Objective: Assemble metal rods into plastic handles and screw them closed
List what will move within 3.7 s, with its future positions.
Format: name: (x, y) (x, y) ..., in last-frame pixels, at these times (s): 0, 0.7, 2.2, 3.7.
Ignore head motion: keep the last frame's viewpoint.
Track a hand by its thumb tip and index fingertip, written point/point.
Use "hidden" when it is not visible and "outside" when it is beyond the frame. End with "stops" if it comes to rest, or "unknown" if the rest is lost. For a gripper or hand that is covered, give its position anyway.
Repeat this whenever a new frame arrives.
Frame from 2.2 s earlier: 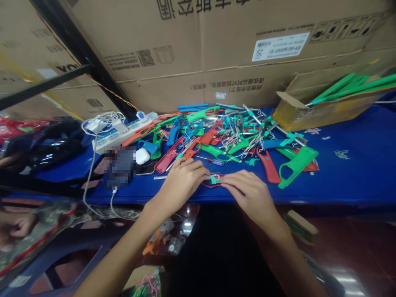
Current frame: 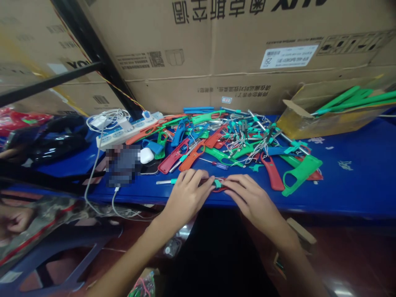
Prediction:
left hand: (212, 187)/(215, 178) (194, 182)/(198, 177) (202, 186)/(204, 181) (201, 184)/(210, 177)
right hand: (228, 191)/(219, 185) (224, 194)/(217, 187) (226, 193)/(219, 187) (223, 178)/(217, 178)

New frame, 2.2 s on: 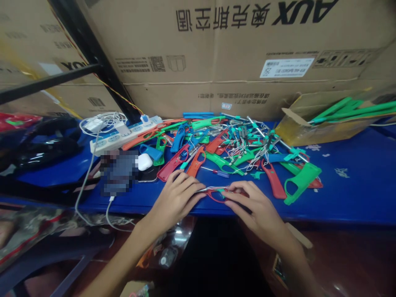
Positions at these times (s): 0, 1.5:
right hand: (230, 202)/(222, 195) (226, 187)/(219, 186)

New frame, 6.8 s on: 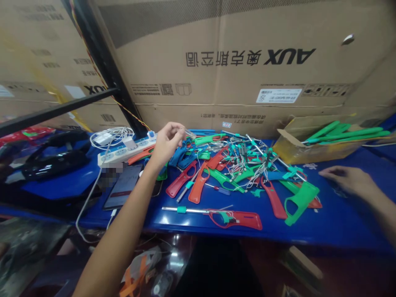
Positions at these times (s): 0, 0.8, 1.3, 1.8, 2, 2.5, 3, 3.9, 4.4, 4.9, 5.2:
small clear lighter fuel tank: (187, 134) (195, 142) (214, 164) (211, 158) (211, 158) (215, 159) (218, 159) (219, 161) (215, 162) (217, 159) (217, 156)
left hand: (186, 129)/(183, 130) (195, 145)/(199, 140) (220, 169)/(221, 168) (218, 162)/(219, 157) (218, 161)/(221, 157) (217, 161)/(226, 155) (214, 161)/(225, 155) (210, 161)/(223, 156) (209, 162)/(222, 158) (210, 161)/(221, 155) (212, 161)/(223, 152)
right hand: (318, 166)/(324, 173) (241, 140)/(237, 141) (229, 151)/(227, 155) (224, 157)/(223, 157) (223, 157)/(223, 159) (222, 157)/(220, 161) (222, 157)/(220, 162) (220, 161)/(219, 163) (217, 164)/(217, 166) (219, 160)/(218, 164) (220, 156)/(218, 160)

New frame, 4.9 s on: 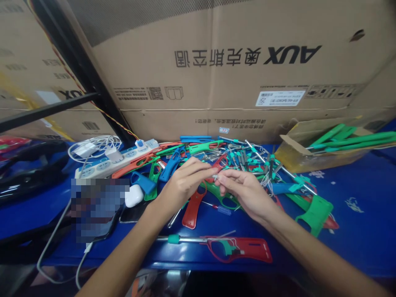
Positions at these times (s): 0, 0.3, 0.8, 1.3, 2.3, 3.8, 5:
small clear lighter fuel tank: (215, 177) (216, 173) (218, 175) (216, 173) (218, 172) outside (250, 237)
left hand: (207, 178)/(220, 171) (209, 179)/(222, 169) (212, 180)/(224, 171) (213, 181)/(223, 169) (215, 180)/(222, 172) outside (221, 232)/(229, 227)
right hand: (218, 178)/(216, 181) (219, 174)/(217, 177) (221, 174)/(220, 181) (222, 173)/(219, 177) (223, 170)/(220, 180) outside/(250, 293) (249, 244)/(238, 231)

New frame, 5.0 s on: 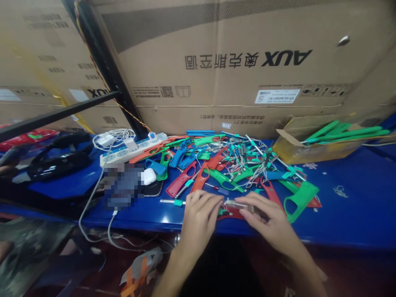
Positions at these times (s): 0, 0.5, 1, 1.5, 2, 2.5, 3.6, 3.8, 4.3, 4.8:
left hand: (219, 203)/(226, 199) (221, 205)/(225, 203) (222, 206)/(227, 204) (222, 206)/(227, 205) (221, 206)/(225, 208) (223, 206)/(226, 206) (221, 207)/(225, 211) (221, 206)/(224, 211) (227, 212)/(229, 210) (226, 211)/(230, 206)

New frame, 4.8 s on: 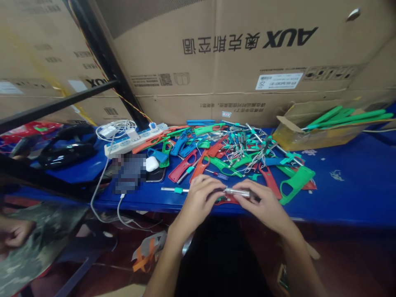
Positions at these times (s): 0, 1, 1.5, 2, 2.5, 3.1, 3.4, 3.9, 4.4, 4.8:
red lighter handle with metal rod: (223, 200) (218, 198) stops
small clear lighter fuel tank: (238, 192) (236, 193) (233, 194) (231, 193) (226, 193) (225, 193) hidden hidden hidden (232, 190)
left hand: (224, 193)/(228, 188) (217, 205)/(215, 193) (217, 205)/(215, 193) (218, 204)/(215, 193) (218, 204)/(215, 193) (217, 205)/(216, 193) (216, 207)/(215, 190) (193, 197)/(197, 189) (200, 194)/(204, 193) (200, 193)/(204, 187)
right hand: (235, 195)/(232, 192) (236, 195)/(231, 195) (239, 197)/(230, 189) (237, 194)/(233, 191) (232, 200)/(224, 190) (234, 201)/(222, 197) (231, 201)/(222, 195) (231, 201)/(222, 196) (231, 201)/(223, 193) (230, 199)/(228, 181)

